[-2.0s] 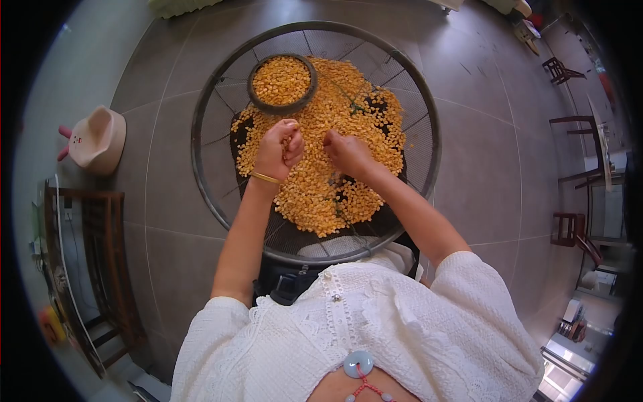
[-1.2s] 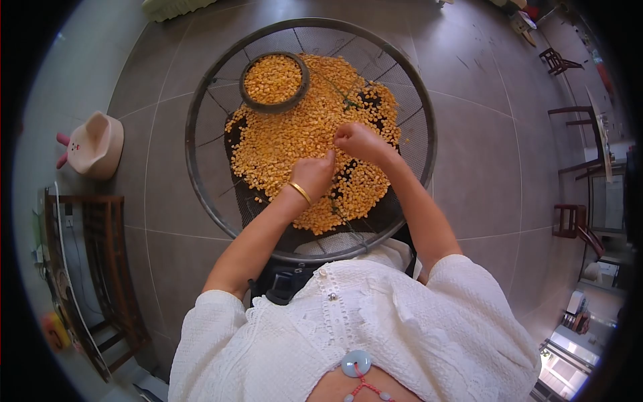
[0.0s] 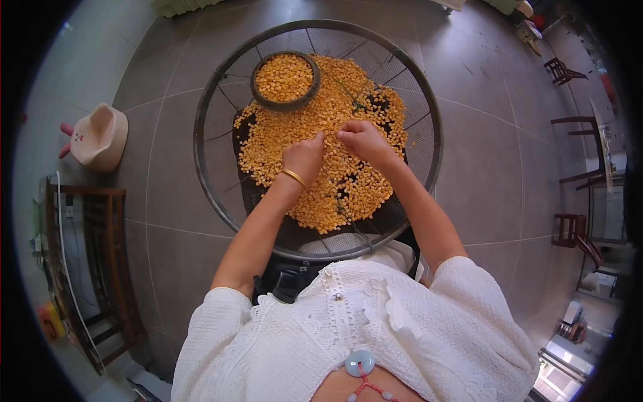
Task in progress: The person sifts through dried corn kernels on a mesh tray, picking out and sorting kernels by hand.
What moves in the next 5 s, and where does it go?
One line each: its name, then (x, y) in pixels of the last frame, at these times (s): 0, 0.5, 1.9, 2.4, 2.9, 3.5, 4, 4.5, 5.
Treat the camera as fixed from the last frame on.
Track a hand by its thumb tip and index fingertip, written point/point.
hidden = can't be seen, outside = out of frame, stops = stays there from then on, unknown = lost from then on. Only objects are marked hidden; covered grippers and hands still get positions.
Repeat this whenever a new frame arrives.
small handful of corn kernels: hidden hidden (362, 117) (356, 121) (350, 126) (349, 131) (354, 126) hidden hidden
left hand: (315, 149)/(317, 140) (280, 116)/(284, 119) (320, 150)/(314, 141) (293, 117)/(294, 131) (301, 149)/(300, 133) (281, 117)/(290, 120) (304, 151)/(298, 139) (294, 124)/(298, 132) (306, 150)/(305, 135)
right hand: (336, 133)/(340, 140) (332, 152)/(332, 147) (363, 97)/(350, 103) (327, 144)/(331, 139) (343, 113)/(337, 120) (334, 119)/(331, 125) (347, 103)/(342, 118) (333, 152)/(337, 149) (348, 108)/(340, 116)

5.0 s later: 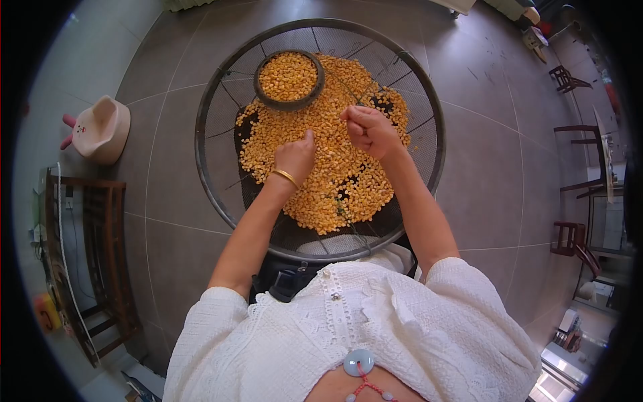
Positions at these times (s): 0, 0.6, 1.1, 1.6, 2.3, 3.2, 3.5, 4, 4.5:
left hand: (308, 150)/(308, 135) (312, 141)/(308, 136) (262, 57)/(267, 62) (274, 64)/(280, 65) (291, 118)/(295, 115) (317, 148)/(315, 141) (316, 156)/(314, 152) (309, 133)/(306, 135) (302, 128)/(302, 128)
right hand: (352, 110)/(343, 117) (337, 132)/(337, 133) (351, 102)/(346, 114) (360, 101)/(356, 108) (289, 26)/(279, 34) (347, 119)/(349, 126) (341, 124)/(339, 121) (334, 133)/(333, 128) (331, 144)/(332, 139)

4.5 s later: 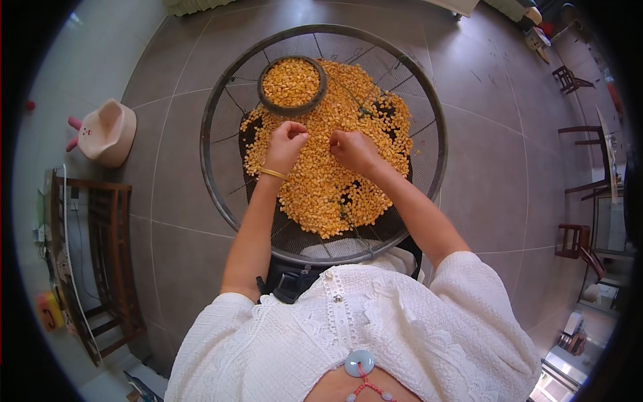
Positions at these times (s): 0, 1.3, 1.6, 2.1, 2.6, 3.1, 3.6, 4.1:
left hand: (305, 134)/(305, 133) (325, 160)/(321, 154) (321, 159)/(320, 155) (306, 125)/(308, 132) (331, 167)/(328, 159) (297, 126)/(300, 132) (309, 154)/(304, 151) (303, 156)/(302, 147)
right hand: (334, 149)/(335, 144) (364, 105)/(360, 112) (339, 144)/(342, 138) (352, 112)/(346, 120) (337, 142)/(337, 137) (334, 150)/(337, 146) (334, 153)/(337, 148) (332, 139)/(333, 138)

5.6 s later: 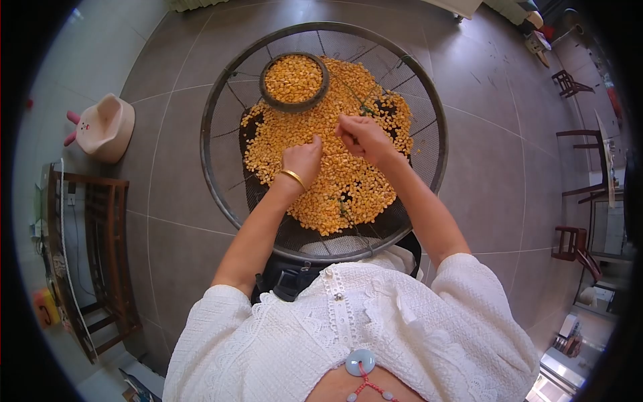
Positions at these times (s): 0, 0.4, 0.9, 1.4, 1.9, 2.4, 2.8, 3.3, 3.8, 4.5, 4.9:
small handful of corn kernels: hidden hidden hidden (287, 140) hidden hidden hidden hidden hidden (306, 143) (295, 138)
left hand: (317, 156)/(312, 145) (313, 148)/(306, 144) (315, 163)/(311, 156) (297, 124)/(298, 129) (326, 156)/(320, 150) (311, 134)/(311, 135) (333, 146)/(329, 146) (336, 150)/(329, 149) (337, 140)/(331, 148) (312, 130)/(315, 134) (291, 111)/(300, 127)
right hand: (341, 125)/(338, 134) (332, 152)/(335, 151) (331, 140)/(330, 141) (329, 158)/(332, 153) (358, 110)/(354, 117) (344, 156)/(349, 154) (365, 114)/(358, 118) (346, 146)/(352, 149) (363, 114)/(361, 126) (365, 111)/(360, 123) (335, 152)/(338, 147)

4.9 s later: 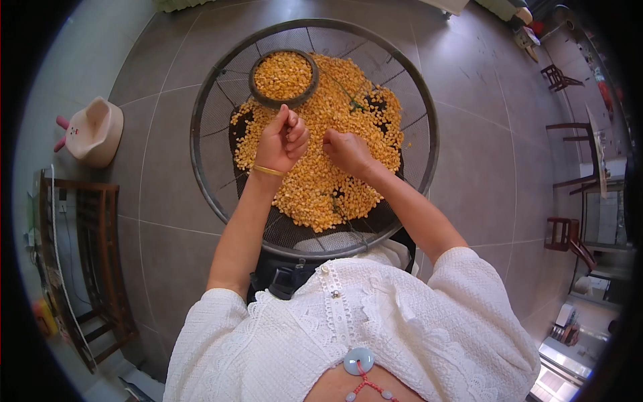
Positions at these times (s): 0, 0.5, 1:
left hand: (282, 107)/(291, 123) (279, 107)/(281, 111) (290, 140)/(282, 135)
right hand: (326, 147)/(329, 143) (346, 119)/(351, 115) (359, 102)/(355, 114)

